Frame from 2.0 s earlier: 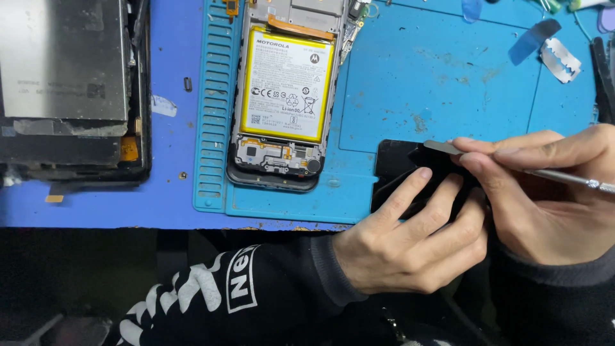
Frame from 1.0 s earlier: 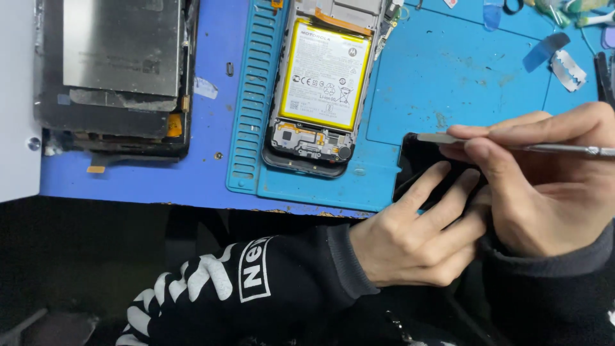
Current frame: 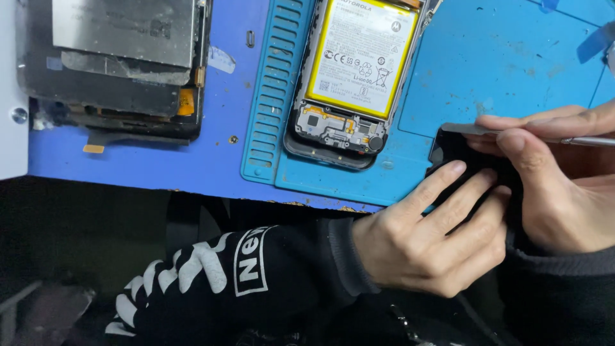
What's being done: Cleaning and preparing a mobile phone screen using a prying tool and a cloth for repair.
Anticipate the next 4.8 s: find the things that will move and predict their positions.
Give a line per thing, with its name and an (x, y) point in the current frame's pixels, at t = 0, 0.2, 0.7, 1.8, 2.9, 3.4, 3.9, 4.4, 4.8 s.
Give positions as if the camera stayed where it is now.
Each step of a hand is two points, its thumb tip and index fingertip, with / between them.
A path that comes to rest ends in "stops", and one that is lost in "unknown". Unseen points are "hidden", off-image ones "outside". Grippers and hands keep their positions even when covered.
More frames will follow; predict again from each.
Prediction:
left hand: (481, 243)/(492, 214) (484, 248)/(490, 219) (491, 248)/(489, 222) (488, 248)/(483, 223) (484, 246)/(478, 223) stops
right hand: (515, 124)/(530, 126) (514, 130)/(521, 135) (516, 126)/(536, 129) (513, 125)/(526, 128) (515, 119)/(527, 122) (519, 127)/(531, 125) (512, 120)/(527, 126) stops

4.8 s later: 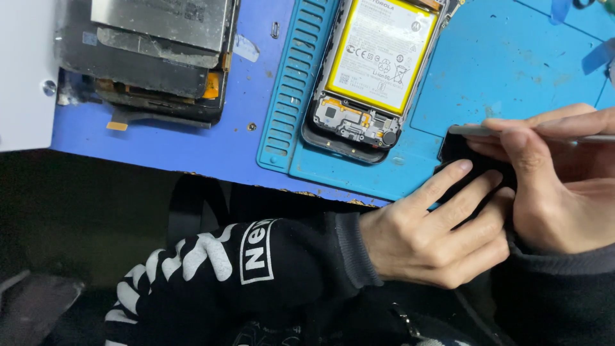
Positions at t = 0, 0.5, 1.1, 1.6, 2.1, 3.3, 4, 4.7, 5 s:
metal prying tool: (588, 139) (590, 138) (588, 138) (606, 172) hidden (586, 159) (586, 162) stops
left hand: (493, 242)/(490, 219) (497, 243)/(491, 220) (495, 242)/(490, 220) (494, 238)/(490, 219) (496, 229)/(499, 214) (488, 237)/(494, 218) (494, 238)/(494, 218) stops
right hand: (521, 125)/(539, 127) (525, 120)/(532, 128) (524, 123)/(542, 128) (582, 180)/(568, 157) outside/(611, 189) (525, 136)/(534, 140) (521, 140)/(528, 148) (520, 136)/(530, 145) (522, 133)/(526, 145)

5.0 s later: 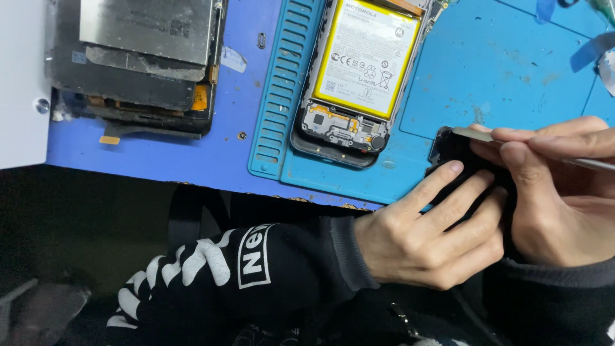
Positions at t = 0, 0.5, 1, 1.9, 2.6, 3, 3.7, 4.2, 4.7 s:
right hand: (515, 132)/(519, 144) (509, 135)/(517, 145) (518, 138)/(525, 144) (508, 138)/(512, 152) (506, 137)/(520, 150) (510, 139)/(516, 150) (500, 139)/(501, 149) (501, 138)/(504, 148) (501, 136)/(508, 148)

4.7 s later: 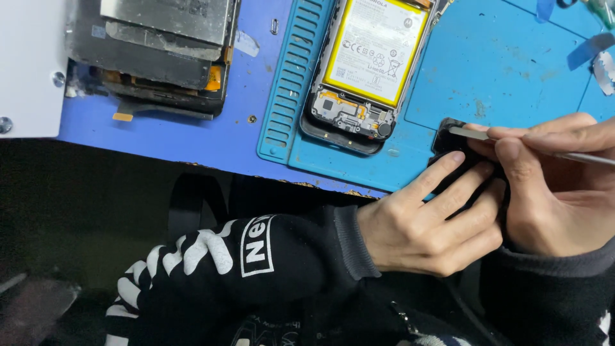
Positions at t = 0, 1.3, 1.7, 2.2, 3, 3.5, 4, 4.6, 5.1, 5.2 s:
metal prying tool: (580, 158) (582, 157) (575, 157) (577, 159) outside outside outside outside stops
black phone screen: (491, 169) (491, 169) (491, 169) (491, 169) (491, 169) (491, 169) (491, 169) (542, 190) outside outside
left hand: (485, 231)/(481, 214) (485, 233)/(483, 213) (485, 232)/(480, 215) (486, 233)/(483, 216) (510, 241)/(517, 224) (544, 237)/(574, 219) (596, 258)/outside outside outside outside
right hand: (509, 129)/(515, 141) (511, 142)/(533, 145) (507, 140)/(533, 146) (505, 137)/(537, 146) outside outside outside outside outside (607, 231)/outside

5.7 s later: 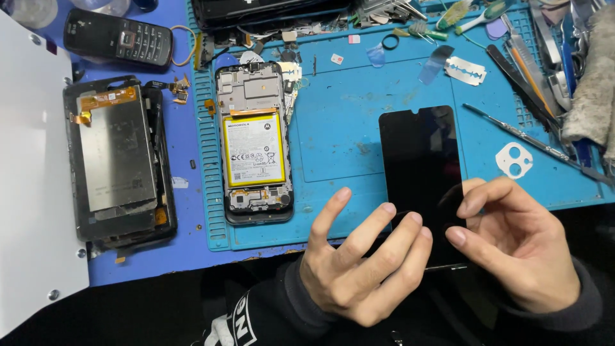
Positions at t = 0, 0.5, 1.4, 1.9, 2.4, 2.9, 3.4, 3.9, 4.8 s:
black phone screen: (424, 187) (419, 183) (453, 145) (437, 172) (397, 183) (384, 182) (378, 187) stops
left hand: (406, 250)/(422, 236) (401, 244)/(418, 233) (423, 244)/(405, 152) (376, 231)/(403, 143) (332, 236)/(369, 146) (314, 236)/(341, 150) (360, 310)/(385, 288) (318, 316)/(324, 312) (270, 309)/(276, 286)
right hand: (456, 239)/(467, 212) (454, 235)/(463, 202) (415, 210)/(520, 98) (479, 195)/(579, 103) (473, 209)/(482, 151) (446, 225)/(451, 172) (486, 142)/(475, 117) (246, 13)/outside (284, 17)/outside

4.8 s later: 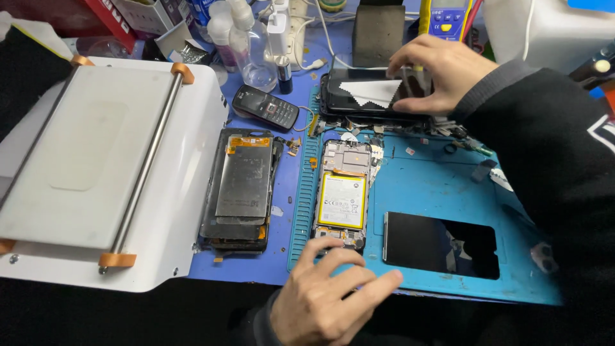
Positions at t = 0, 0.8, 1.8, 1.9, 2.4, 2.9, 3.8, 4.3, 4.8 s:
small white cleaning cloth: (372, 91) (378, 92) (371, 222) (382, 247) (467, 303) outside outside outside outside
clear glass screen panel: (379, 88) (440, 63) (384, 95) (384, 97) (390, 93) stops
left hand: (373, 296)/(393, 272) (378, 104)/(369, 107) (361, 235)/(351, 229) (365, 259)/(354, 252) (448, 326)/(447, 303) outside outside outside/(455, 344) outside
right hand: (401, 109)/(397, 72) (465, 103)/(479, 57) (419, 121)/(415, 91) (421, 124)/(418, 92) (478, 328)/(471, 295) outside outside outside outside/(511, 344)

